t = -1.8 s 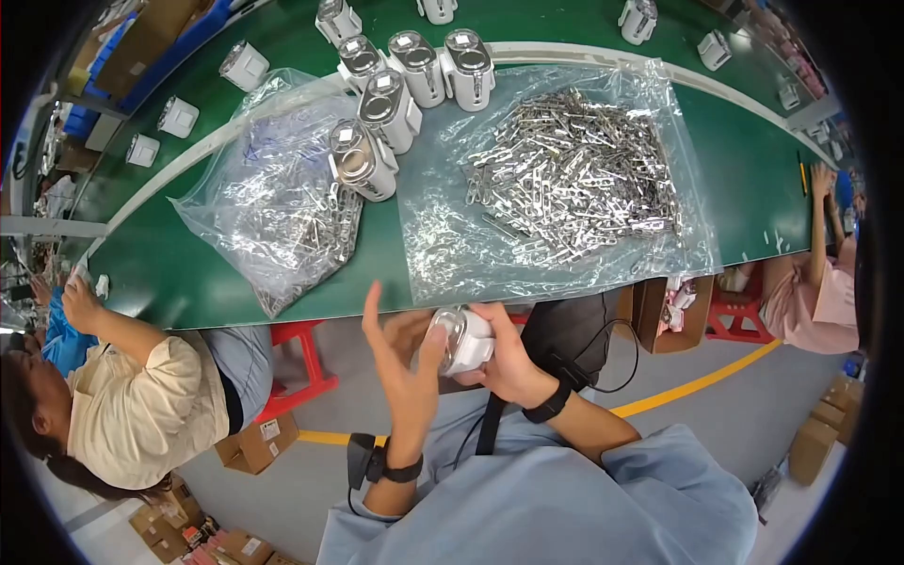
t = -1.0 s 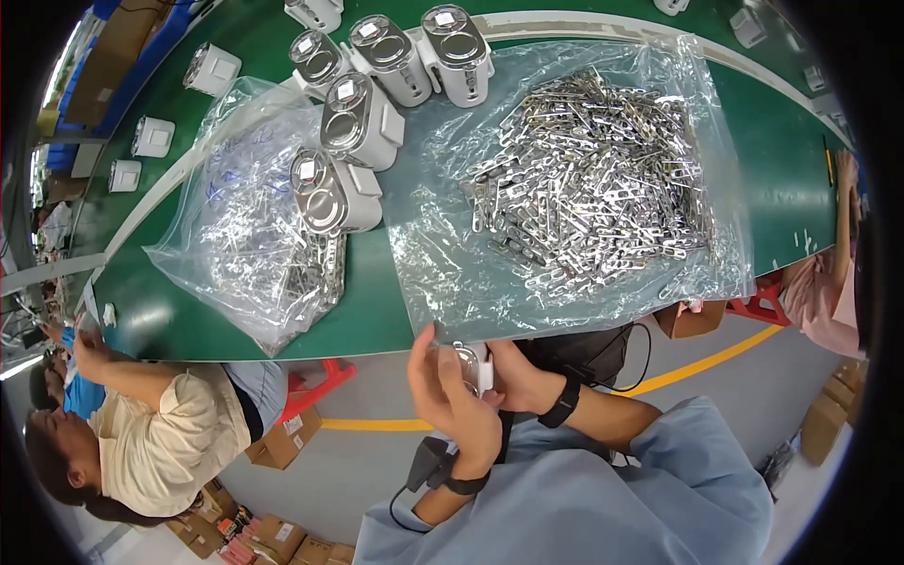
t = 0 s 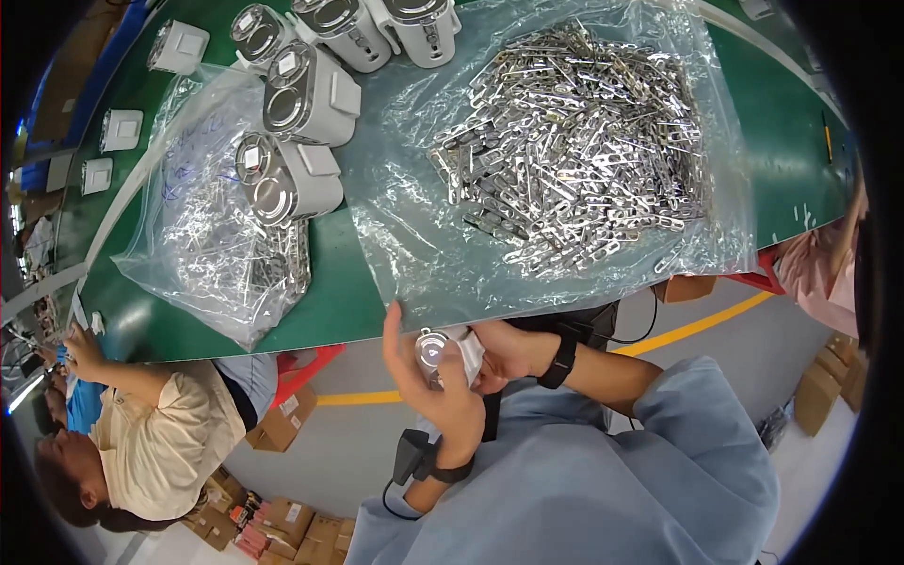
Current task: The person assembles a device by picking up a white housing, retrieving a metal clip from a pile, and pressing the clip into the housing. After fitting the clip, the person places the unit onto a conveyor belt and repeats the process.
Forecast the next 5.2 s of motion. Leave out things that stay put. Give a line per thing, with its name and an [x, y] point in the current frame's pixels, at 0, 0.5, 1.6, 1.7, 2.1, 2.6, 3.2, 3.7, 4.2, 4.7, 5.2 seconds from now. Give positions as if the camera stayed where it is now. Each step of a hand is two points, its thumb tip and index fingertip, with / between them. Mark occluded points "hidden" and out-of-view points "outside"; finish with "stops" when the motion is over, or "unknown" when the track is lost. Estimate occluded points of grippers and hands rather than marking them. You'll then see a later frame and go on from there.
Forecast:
white housing with chrome top: [449, 355] [493, 398] [461, 364] [516, 95] outside outside stops
white housing with chrome top: outside outside outside outside outside [521, 302] [416, 432] [443, 436] [462, 442] [453, 517] [420, 460]
small metal clip: hidden hidden hidden hidden hidden hidden hidden hidden hidden [500, 351] [499, 375]
left hand: [447, 348]/[392, 309] [426, 377]/[407, 306] [398, 311]/[451, 270] [397, 329]/[433, 279] [417, 350]/[416, 310] [530, 350]/[462, 250] [466, 401]/[444, 332] [496, 400]/[482, 335] [509, 401]/[500, 325] [501, 478]/[532, 379] [452, 371]/[463, 322]
right hand: [447, 302]/[437, 362] [532, 386]/[485, 418] [456, 406]/[432, 231] [515, 159]/outside outside [593, 312]/[545, 178] [547, 127]/[546, 106] [555, 123]/[557, 104] [560, 108]/[561, 98] [516, 361]/[501, 354] [499, 375]/[504, 367]

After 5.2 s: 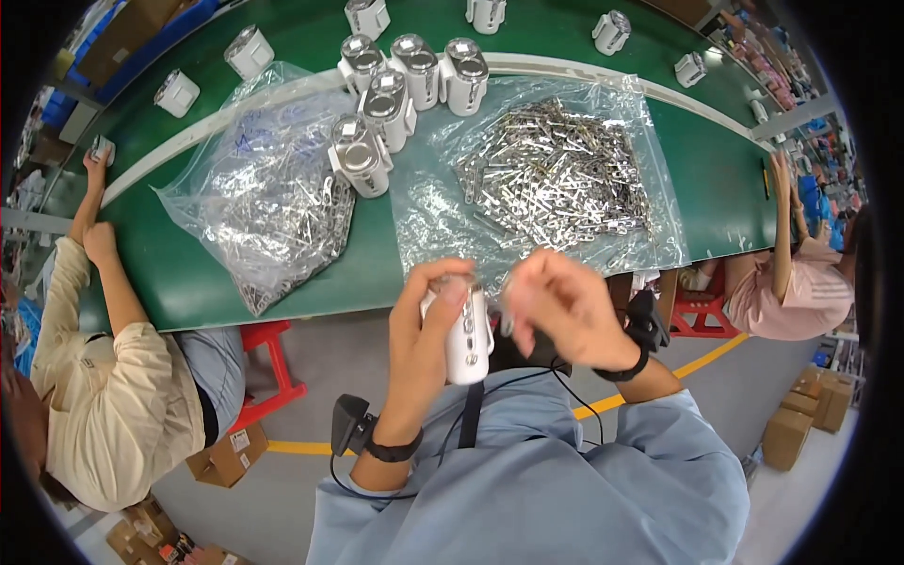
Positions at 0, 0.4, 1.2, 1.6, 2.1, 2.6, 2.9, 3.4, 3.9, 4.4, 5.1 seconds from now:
white housing with chrome top: [462, 332] [456, 325] [428, 336] [426, 336] [443, 330] [614, 110] [592, 35] [654, 63] stops
white housing with chrome top: [486, 13] [486, 13] [486, 13] [486, 13] [486, 13] [486, 13] [486, 13] [537, 150] [460, 294] [458, 269] [467, 309]
small metal clip: [506, 304] [480, 325] hidden hidden hidden hidden hidden hidden hidden hidden hidden
small metal clip: hidden hidden hidden hidden hidden hidden hidden hidden hidden [490, 282] [478, 300]
left hand: [470, 300]/[475, 274] [466, 286]/[464, 271] [435, 327]/[410, 299] [428, 333]/[387, 301] [412, 314]/[401, 290] [382, 320]/[387, 294] [412, 347]/[413, 325] [543, 223]/[499, 142] [448, 293]/[446, 251] [442, 251]/[442, 227] [467, 275]/[452, 247]
right hand: [507, 299]/[508, 301] [482, 307]/[492, 304] [454, 351]/[449, 315] [459, 305]/[428, 314] [444, 297]/[414, 325] [619, 125]/[620, 71] [585, 42]/[587, 1] [535, 166]/[524, 123] [535, 146]/[542, 137] [496, 260]/[496, 269] [494, 296]/[503, 279]

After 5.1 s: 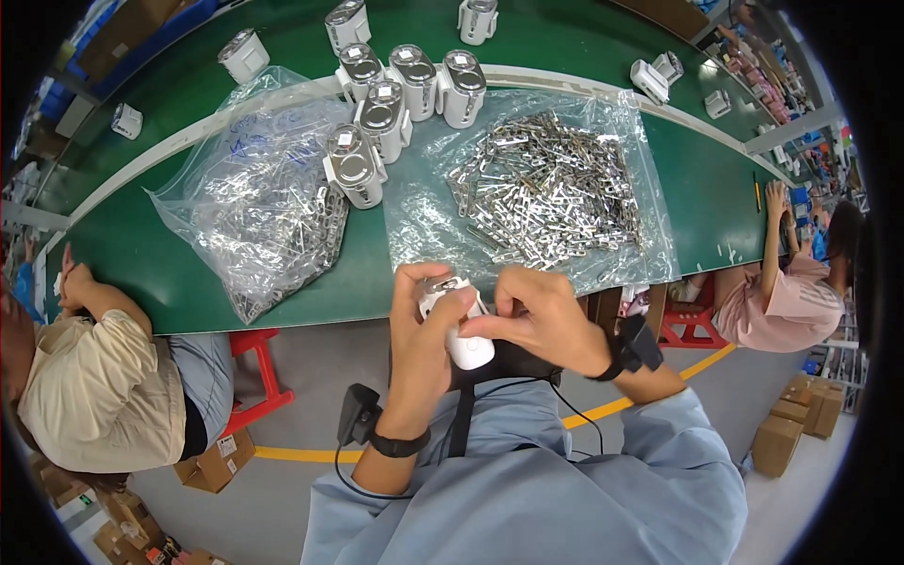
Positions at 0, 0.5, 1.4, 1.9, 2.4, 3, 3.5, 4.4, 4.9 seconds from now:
white housing with chrome top: [648, 81] [648, 81] [648, 81] [648, 81] [648, 81] [648, 81] [648, 81] [691, 89] [677, 72]
white housing with chrome top: [460, 323] [420, 354] [416, 337] [409, 392] [404, 416] [413, 341] [447, 364] [635, 47] [635, 47]
small metal clip: [470, 314] hidden hidden [405, 380] [405, 416] hidden hidden hidden hidden
left hand: [460, 288]/[445, 260] [425, 351]/[378, 317] [416, 312]/[373, 304] [366, 364]/[383, 356] [365, 389]/[396, 367] [381, 332]/[348, 310] [373, 325]/[349, 299] [422, 332]/[371, 289] [412, 331]/[365, 297]
right hand: [486, 310]/[495, 293] [447, 336]/[426, 336] [415, 317]/[410, 353] [425, 364]/[399, 395] [419, 414]/[401, 374] [413, 332]/[393, 355] [458, 362]/[405, 376] [690, 126]/[694, 96] [677, 88]/[660, 51]

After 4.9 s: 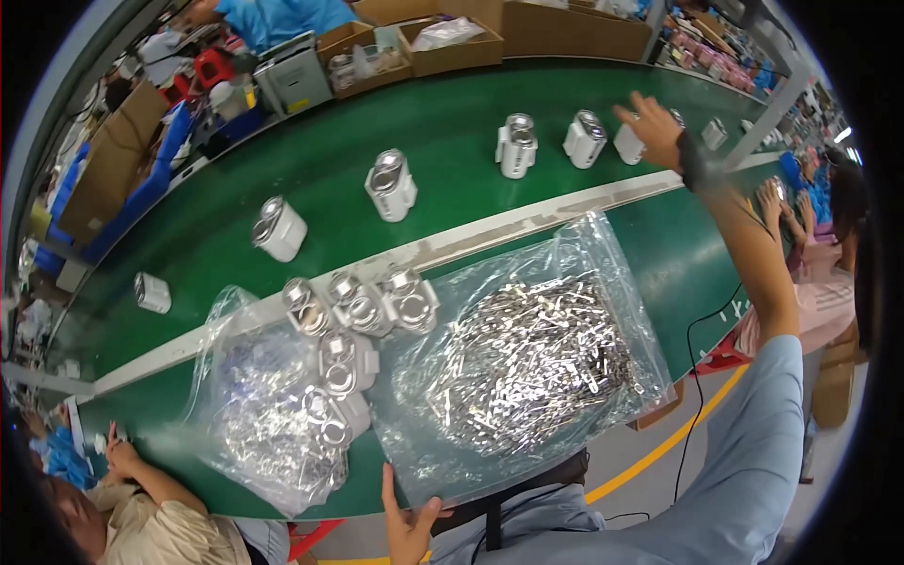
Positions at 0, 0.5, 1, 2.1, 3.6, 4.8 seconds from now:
white housing with chrome top: [517, 145] [569, 174] [400, 532] [453, 531] [463, 549] [418, 515]
small metal clip: hidden hidden hidden [470, 366] [459, 504] [420, 523]
left hand: [428, 501]/[383, 473] outside/[374, 561] [403, 559]/[372, 496] [446, 564]/[450, 498] outside/[471, 533] [400, 511]/[387, 487]
right hand: [646, 142]/[618, 106] [561, 213]/[544, 160] [468, 387]/[460, 366] [469, 372]/[472, 360] [465, 499]/[466, 498] [432, 523]/[431, 507]

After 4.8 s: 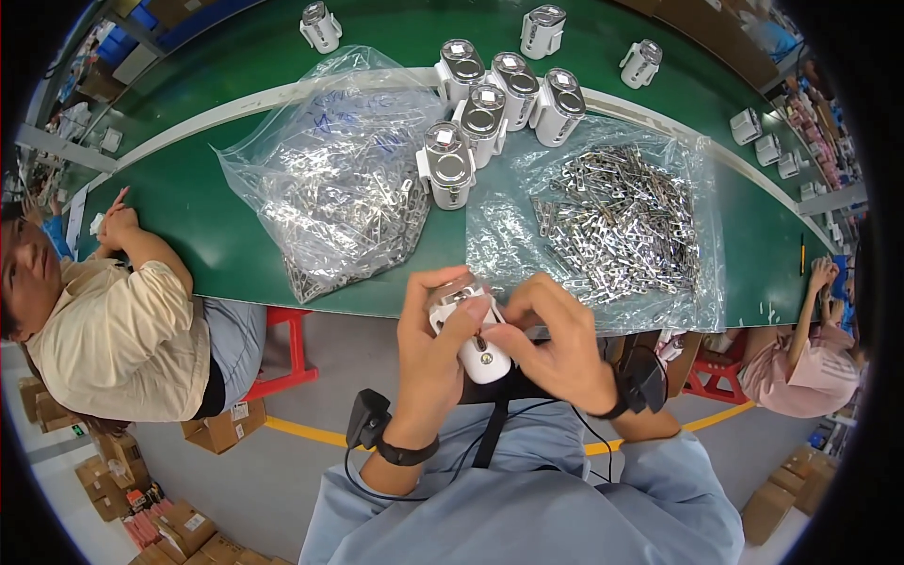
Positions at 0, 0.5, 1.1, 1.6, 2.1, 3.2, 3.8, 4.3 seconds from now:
white housing with chrome top: [472, 332] [467, 375] [481, 346] [557, 386] [715, 102] [734, 113] stops
white housing with chrome top: [640, 64] [640, 64] [640, 64] [640, 64] [640, 64] [467, 370] [489, 385] [525, 388]
left hand: [475, 301]/[462, 275] [472, 364]/[427, 329] [467, 338]/[436, 295] [446, 317]/[427, 281] [459, 325]/[445, 294] [477, 377]/[489, 312] [504, 398]/[511, 332] [546, 408]/[564, 346]
right hand: [494, 340]/[502, 317] [484, 380]/[468, 342] [480, 326]/[452, 343] [565, 369]/[490, 366] [709, 105]/[726, 90] [612, 177]/[613, 158] [631, 164]/[629, 153] [647, 161]/[648, 156]

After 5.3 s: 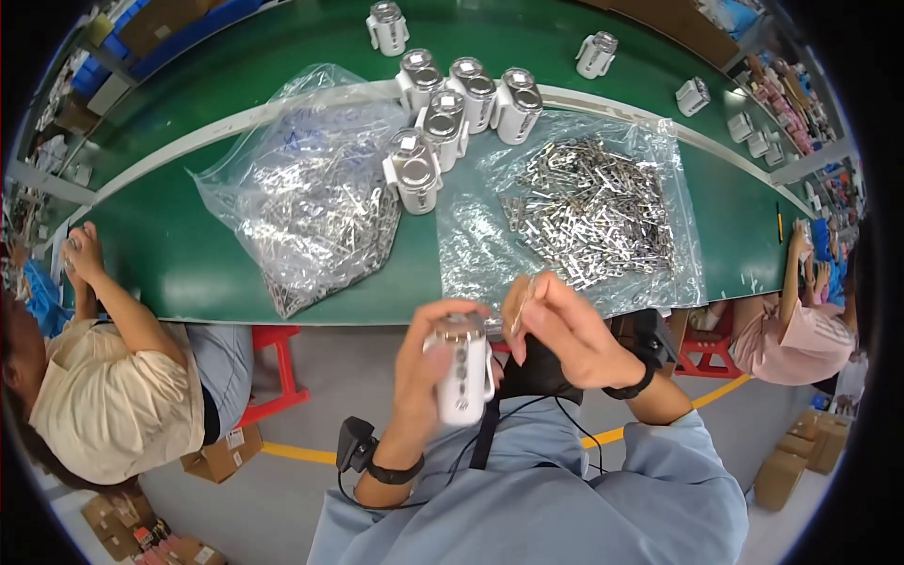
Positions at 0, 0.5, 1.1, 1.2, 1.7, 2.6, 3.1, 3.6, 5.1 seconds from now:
white housing with chrome top: [462, 370] [455, 360] [444, 361] [444, 365] [460, 351] [578, 52] [601, 43] stops
white housing with chrome top: [596, 55] [596, 55] [596, 55] [596, 55] [596, 55] [596, 55] [660, 88] [474, 353] [489, 335]
small metal clip: [523, 305] [477, 369] hidden hidden hidden hidden hidden hidden hidden
left hand: [461, 350]/[476, 309] [473, 331]/[456, 302] [450, 357]/[412, 341] [453, 360]/[413, 341] [441, 335]/[414, 303] [441, 324]/[436, 301] [529, 350]/[503, 280] [489, 377]/[470, 299] [483, 313]/[460, 282]
right hand: [516, 320]/[520, 331] [485, 358]/[500, 349] [460, 376]/[450, 340] [469, 366]/[450, 343] [459, 331]/[434, 352] [568, 64]/[582, 25] [645, 125]/[635, 78] [572, 169]/[569, 154] [513, 355]/[517, 364]

